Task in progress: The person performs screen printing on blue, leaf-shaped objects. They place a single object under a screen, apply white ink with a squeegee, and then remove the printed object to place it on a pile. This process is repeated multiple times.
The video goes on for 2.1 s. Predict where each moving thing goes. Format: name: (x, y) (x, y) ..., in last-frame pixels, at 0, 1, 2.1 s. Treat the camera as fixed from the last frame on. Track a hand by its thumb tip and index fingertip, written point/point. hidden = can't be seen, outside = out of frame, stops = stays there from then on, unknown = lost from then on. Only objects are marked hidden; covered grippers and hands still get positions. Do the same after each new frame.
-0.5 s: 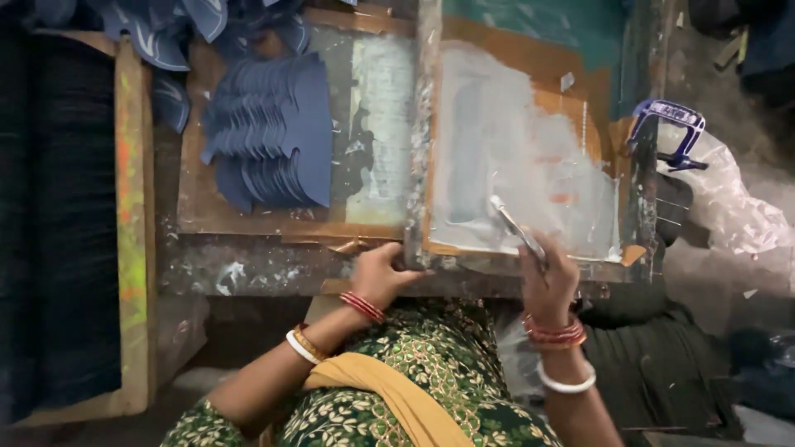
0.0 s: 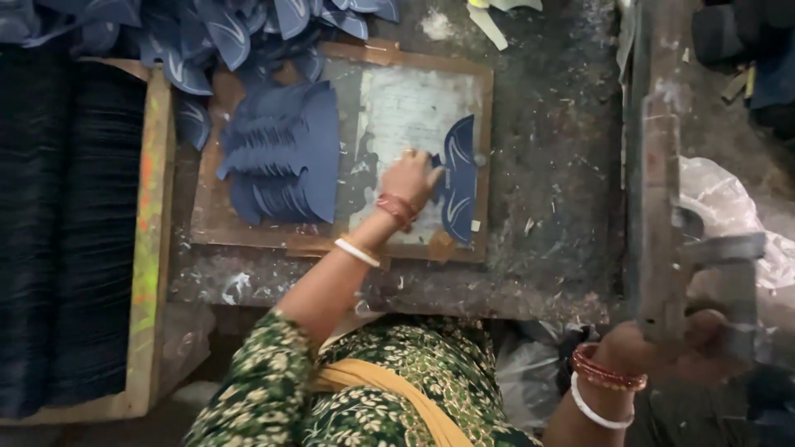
wooden screen printing frame: (652, 168) (680, 175) (668, 170)
blue leaf-shaped piece: hidden (347, 152) (463, 162)
left hand: (439, 167)/(430, 159) (364, 227)/(368, 221) (453, 247)/(468, 240)
right hand: (716, 320)/(754, 307) (698, 362)/(739, 371) (724, 314)/(730, 306)

